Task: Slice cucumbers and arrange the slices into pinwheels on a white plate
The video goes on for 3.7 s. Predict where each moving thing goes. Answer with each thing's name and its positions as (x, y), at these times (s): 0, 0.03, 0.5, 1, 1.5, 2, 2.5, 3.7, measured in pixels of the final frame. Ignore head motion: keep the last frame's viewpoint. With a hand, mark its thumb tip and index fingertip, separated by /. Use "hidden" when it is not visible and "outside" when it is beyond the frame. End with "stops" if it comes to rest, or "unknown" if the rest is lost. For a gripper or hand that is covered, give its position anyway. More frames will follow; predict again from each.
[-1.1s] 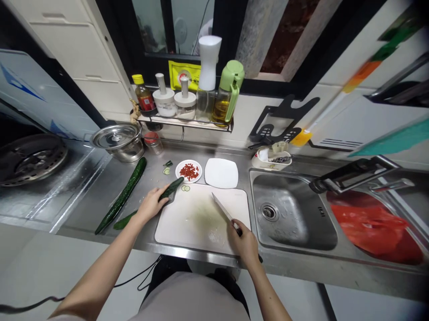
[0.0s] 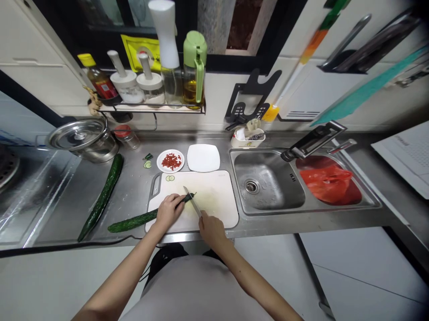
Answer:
kitchen knife with black handle: (197, 209) (197, 209) (197, 214) (197, 213) (197, 213) (196, 215) (195, 211) (208, 210)
left hand: (183, 203)/(185, 196) (183, 203)/(185, 196) (183, 203)/(186, 196) (183, 203)/(186, 197) (183, 203)/(186, 197) (184, 203)/(186, 198) (184, 203)/(186, 197) (194, 204)/(193, 193)
right hand: (202, 218)/(201, 214) (202, 218)/(201, 214) (203, 224)/(201, 223) (204, 225)/(201, 224) (204, 225)/(201, 224) (204, 228)/(200, 225) (201, 222)/(197, 220) (211, 218)/(209, 218)

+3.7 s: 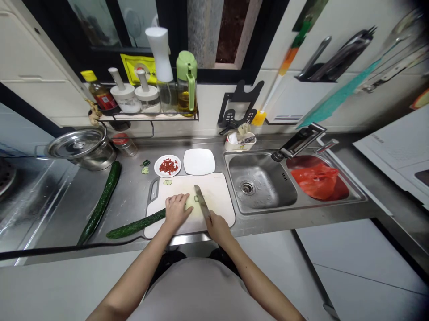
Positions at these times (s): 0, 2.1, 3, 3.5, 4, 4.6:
kitchen knife with black handle: (205, 210) (210, 207) (195, 212) (193, 212) stops
right hand: (209, 217)/(207, 218) (213, 211)/(211, 214) (199, 218)/(198, 217) (197, 219)/(196, 218) stops

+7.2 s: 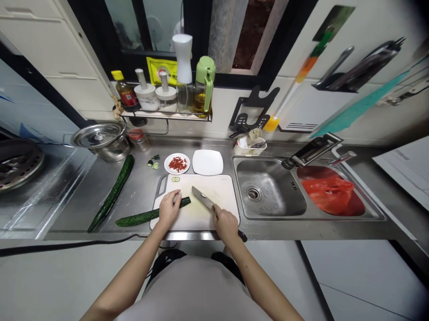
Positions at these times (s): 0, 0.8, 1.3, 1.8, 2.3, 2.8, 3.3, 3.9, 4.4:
kitchen knife with black handle: (211, 206) (214, 213) (222, 208) (219, 206) (218, 207) (208, 204) (200, 208) (196, 209) (196, 212)
thin cucumber slice: (203, 195) (198, 199) (172, 180) stops
left hand: (180, 195)/(181, 191) (199, 199)/(199, 198) (175, 182)/(175, 179) (177, 179)/(178, 178) (172, 180)/(172, 178) (181, 199)/(183, 198) (186, 202)/(188, 199) stops
right hand: (217, 214)/(215, 207) (217, 220)/(215, 206) (225, 217)/(225, 206) (222, 214)/(223, 204) (221, 211)/(219, 207) (209, 208)/(209, 212) (203, 213)/(202, 212) (199, 215)/(198, 215) (201, 223)/(199, 221)

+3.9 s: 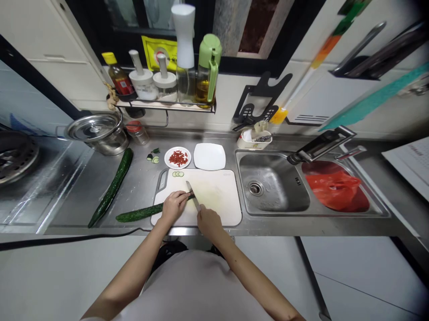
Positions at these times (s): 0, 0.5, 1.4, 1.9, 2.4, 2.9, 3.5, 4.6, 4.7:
kitchen knife with black handle: (198, 205) (198, 209) (195, 202) (196, 204) (195, 203) (194, 199) (195, 201) (214, 201) (214, 200)
left hand: (187, 198)/(191, 195) (187, 197)/(191, 195) (187, 197)/(191, 195) (187, 197)/(191, 195) (187, 197)/(191, 195) (187, 197)/(191, 195) (187, 197)/(191, 196) (188, 188)/(190, 183) (194, 190)/(195, 184)
right hand: (201, 212)/(200, 211) (203, 220)/(201, 217) (201, 213)/(198, 210) (201, 214)/(199, 212) (200, 213)/(198, 210) (198, 209)/(196, 207) (199, 210)/(197, 208) (220, 209)/(218, 194) (220, 209)/(218, 194)

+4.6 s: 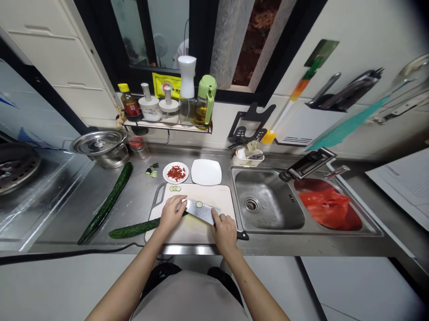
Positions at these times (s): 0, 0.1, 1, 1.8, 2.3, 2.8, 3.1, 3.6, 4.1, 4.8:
kitchen knife with black handle: (209, 216) (210, 215) (219, 218) (216, 214) (217, 216) (204, 213) (198, 216) (194, 218) (192, 220) (192, 223)
thin cucumber slice: (199, 204) (200, 204) (180, 191) (171, 186) stops
left hand: (185, 202)/(187, 197) (190, 205)/(191, 198) (180, 191)/(179, 191) (179, 188)/(179, 189) (174, 191)/(175, 190) (178, 210)/(180, 210) (182, 213)/(185, 211) stops
right hand: (215, 224)/(213, 209) (215, 224)/(213, 209) (225, 227)/(224, 215) (222, 223)/(221, 212) (220, 222)/(219, 216) (207, 218)/(204, 217) (201, 220)/(200, 223) (197, 226)/(196, 225) (195, 227)/(194, 226) (197, 234)/(195, 231)

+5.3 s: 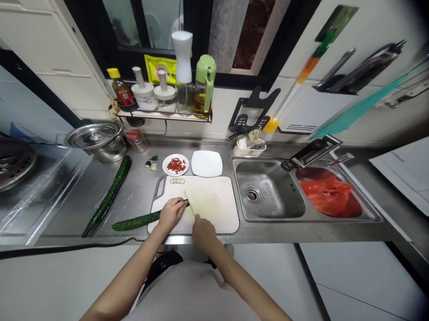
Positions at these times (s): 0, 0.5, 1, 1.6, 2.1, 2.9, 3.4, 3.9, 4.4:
kitchen knife with black handle: (193, 213) (193, 212) (194, 211) (193, 210) (200, 219) (212, 209) (220, 207) stops
thin cucumber slice: hidden hidden hidden hidden hidden (196, 198) (190, 187) (185, 182) (185, 181)
left hand: (185, 205)/(188, 204) (185, 205)/(188, 204) (185, 205)/(189, 204) (185, 205)/(189, 203) (184, 205)/(188, 203) (197, 197)/(197, 195) (189, 187)/(189, 187) (182, 183)/(182, 180) (181, 181)/(183, 178)

